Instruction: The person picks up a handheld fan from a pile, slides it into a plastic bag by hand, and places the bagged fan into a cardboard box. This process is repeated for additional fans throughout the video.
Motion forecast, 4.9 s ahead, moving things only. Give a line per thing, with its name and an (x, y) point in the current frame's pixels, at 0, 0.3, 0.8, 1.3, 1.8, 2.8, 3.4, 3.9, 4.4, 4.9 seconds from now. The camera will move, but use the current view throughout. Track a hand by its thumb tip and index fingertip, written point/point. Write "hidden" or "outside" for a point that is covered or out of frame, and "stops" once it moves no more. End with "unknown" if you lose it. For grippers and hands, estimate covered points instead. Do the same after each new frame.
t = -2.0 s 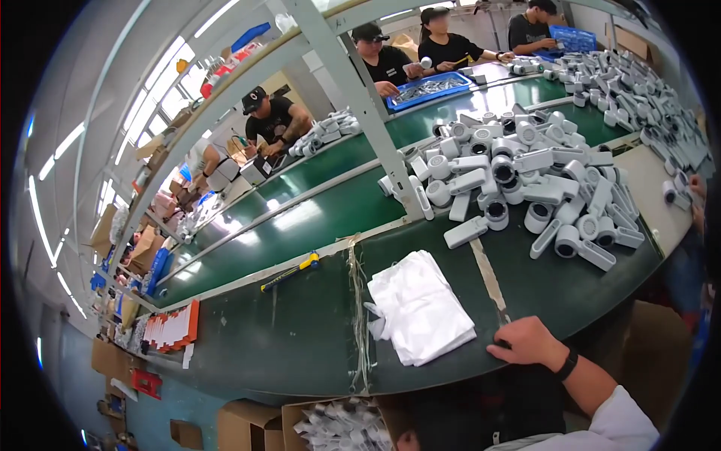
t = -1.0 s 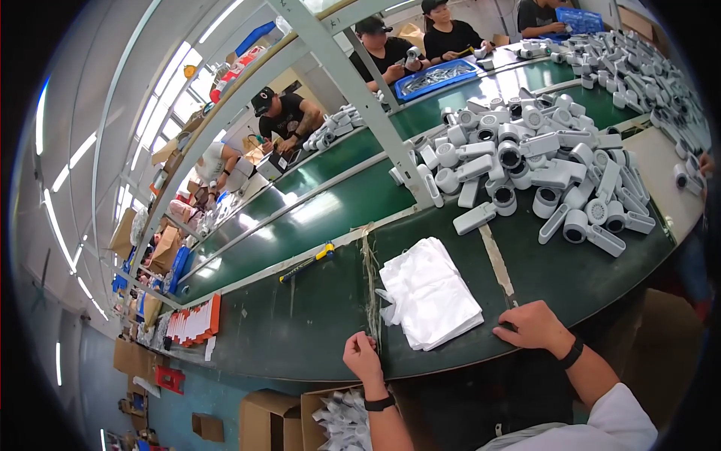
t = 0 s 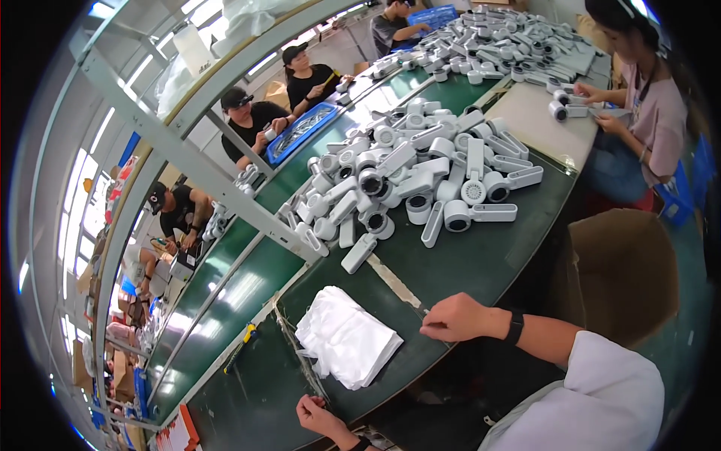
white handheld fan: (478, 213) (478, 213) (436, 263) (402, 304) (416, 297) (413, 313) (418, 324) (432, 373) (413, 354) (406, 342)
clear plastic bag: hidden hidden hidden hidden (343, 335) (364, 351) (383, 369) (379, 361) (377, 353) (399, 341)
left hand: (303, 398)/(309, 395) (303, 394)/(308, 393) (362, 358)/(348, 350) (344, 370)/(342, 375) (361, 355)/(353, 349) (368, 376)/(359, 367) (353, 370)/(357, 365) (382, 368)/(382, 361) (397, 364)/(392, 358) (444, 382)/(440, 371)
right hand: (426, 335)/(433, 329) (496, 225)/(500, 200) (456, 273)/(449, 265) (424, 320)/(419, 308) (437, 309)/(431, 298) (401, 345)/(401, 322) (413, 353)/(411, 330) (444, 378)/(412, 345) (420, 367)/(407, 339) (413, 347)/(398, 325)

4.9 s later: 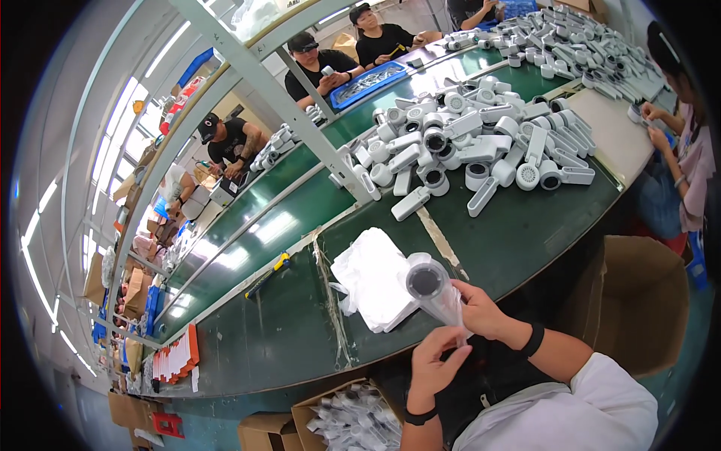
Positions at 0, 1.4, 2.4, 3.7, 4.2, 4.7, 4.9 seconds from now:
white handheld fan: (439, 297) (297, 327) (303, 318) stops
white handheld fan: (493, 183) (493, 183) (493, 183) (493, 183) (490, 186) (477, 240) (463, 245)
clear plastic bag: (434, 293) (296, 324) (303, 318) stops
left hand: (465, 344)/(465, 331) (305, 338)/(291, 340) (295, 346)/(290, 344) (330, 332)/(335, 332) (337, 330)/(340, 330) (338, 324)/(341, 323) (370, 312)/(367, 307)
right hand: (445, 303)/(436, 279) (455, 273)/(454, 274) (458, 274)/(457, 276) (475, 256)/(472, 261) (475, 202)/(485, 193) (473, 271)/(470, 235) (464, 281)/(455, 255)

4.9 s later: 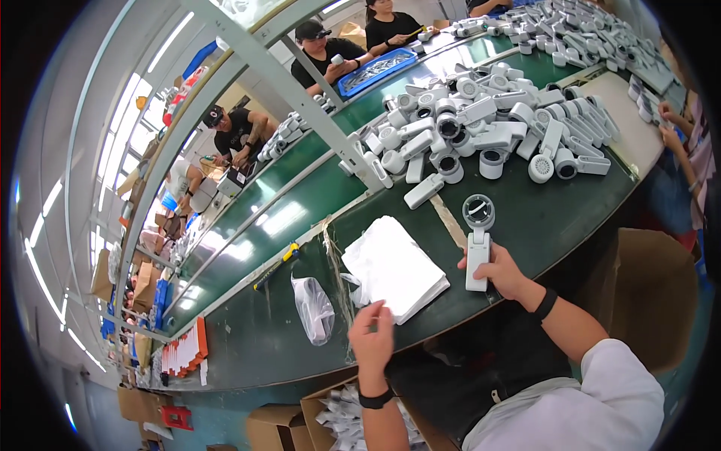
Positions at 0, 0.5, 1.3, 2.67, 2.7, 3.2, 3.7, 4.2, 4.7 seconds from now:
white handheld fan: (479, 237) (475, 251) (477, 249) (476, 249) (475, 249) (474, 249) (475, 249) (481, 252) (441, 259)
clear plastic bag: hidden hidden hidden hidden hidden hidden (397, 272) (396, 276) (406, 288)
left hand: (380, 307)/(377, 301) (410, 289)/(403, 287) (396, 290)/(388, 283) (392, 293)/(390, 288) (391, 292)/(390, 287) (378, 290)/(377, 280) (384, 288)/(382, 281) (385, 294)/(382, 287) (405, 287)/(403, 281)
right hand: (477, 274)/(468, 246) (475, 285)/(467, 261) (475, 283)/(469, 259) (472, 282)/(466, 260) (472, 282)/(466, 260) (472, 282)/(464, 260) (472, 282)/(465, 261) (474, 285)/(469, 263) (434, 294)/(444, 269)

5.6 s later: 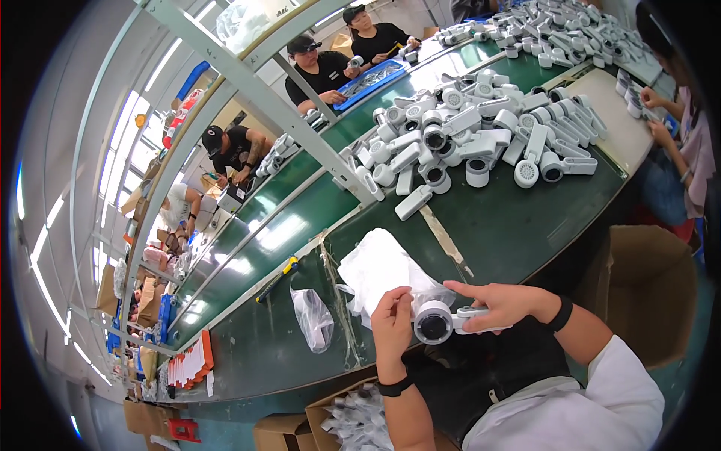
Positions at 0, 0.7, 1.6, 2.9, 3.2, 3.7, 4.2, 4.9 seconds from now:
white handheld fan: (453, 321) (445, 293) (394, 307) hidden hidden (286, 341) (290, 331) (290, 329)
clear plastic bag: (419, 291) (415, 283) (399, 308) hidden hidden (284, 339) (288, 328) (289, 330)
left hand: (409, 294)/(410, 289) (442, 308)/(444, 303) (408, 330)/(406, 310) (294, 388)/(293, 395) (281, 380)/(283, 384) (296, 356)/(286, 360) (301, 354)/(291, 352) (295, 365)/(291, 363)
right hand: (469, 328)/(454, 279) (451, 303)/(449, 270) (444, 299)/(443, 294) (461, 270)/(463, 269) (455, 274)/(458, 272) (469, 266)/(470, 266) stops

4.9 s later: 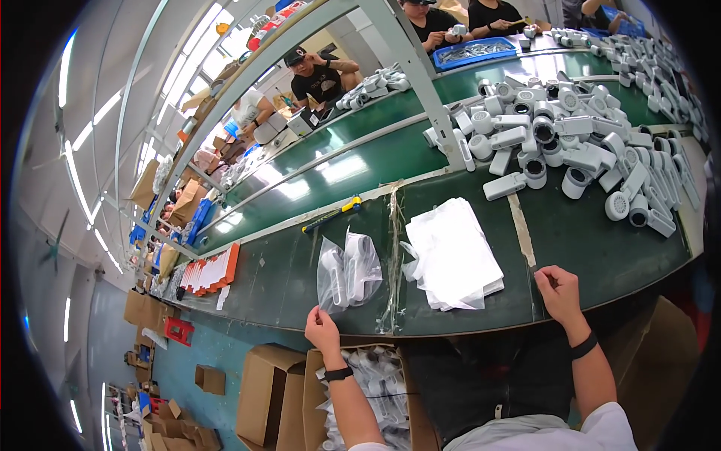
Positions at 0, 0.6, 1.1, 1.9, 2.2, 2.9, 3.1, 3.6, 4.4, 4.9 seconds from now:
white handheld fan: (519, 180) (519, 180) (519, 180) (519, 180) (513, 183) (521, 191) (527, 225) (536, 287) (524, 287) (531, 285)
clear plastic bag: hidden hidden hidden hidden hidden hidden hidden (458, 286) (462, 316) (472, 317)
left hand: (321, 309)/(317, 306) (331, 295)/(327, 288) (322, 297)/(316, 292) (403, 294)/(404, 292) (404, 295)/(406, 294) (405, 294)/(403, 289) (437, 310)/(427, 295) (457, 300)/(457, 295) (475, 313)/(473, 302) (454, 311)/(457, 305)
right hand: (540, 274)/(539, 276) (540, 274)/(540, 275) (540, 274)/(540, 275) (516, 224)/(524, 198) (496, 190)/(510, 173) (513, 212)/(519, 184) (533, 262)/(538, 225) (514, 326)/(518, 295) (498, 315)/(511, 295) (503, 314)/(515, 294)

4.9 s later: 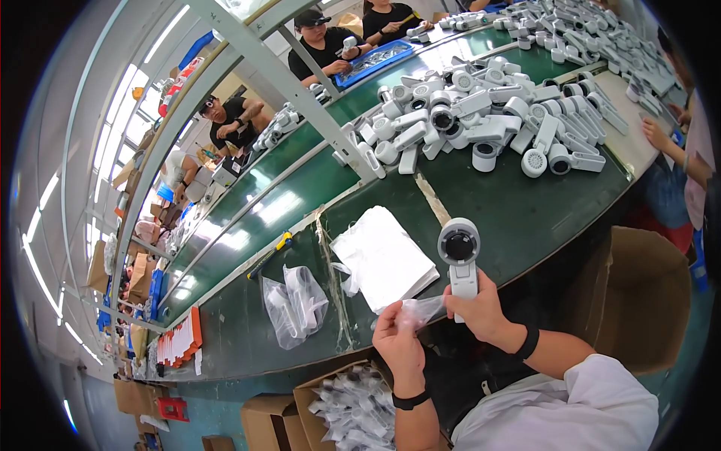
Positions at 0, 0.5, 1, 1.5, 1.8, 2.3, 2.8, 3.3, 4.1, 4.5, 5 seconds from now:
white handheld fan: (462, 266) (439, 274) (473, 336) (443, 309) (444, 298) (447, 283) (421, 297) (309, 340) (273, 311) (272, 308) (272, 314)
clear plastic bag: (281, 312) (281, 312) (281, 312) (281, 312) (281, 312) (281, 312) (281, 312) (281, 312) (281, 312) (280, 297) (276, 305)
clear plastic bag: (417, 312) (417, 313) (418, 309) (409, 308) (402, 292) (446, 286) (423, 299) (316, 339) (271, 309) (270, 307) (269, 314)
left hand: (398, 312)/(399, 306) (399, 304)/(403, 303) (396, 293)/(402, 291) (409, 300)/(408, 294) (428, 300)/(423, 297) (465, 335)/(466, 332) (437, 320)/(434, 300) (327, 353)/(317, 343) (283, 318)/(269, 322) (312, 311)/(298, 313) (308, 315)/(297, 322)
right hand: (446, 300)/(452, 279) (435, 306)/(441, 276) (488, 347)/(464, 305) (458, 322)/(438, 289) (450, 310)/(441, 282) (456, 288)/(449, 264) (445, 298)/(440, 283) (454, 293)/(454, 292) stops

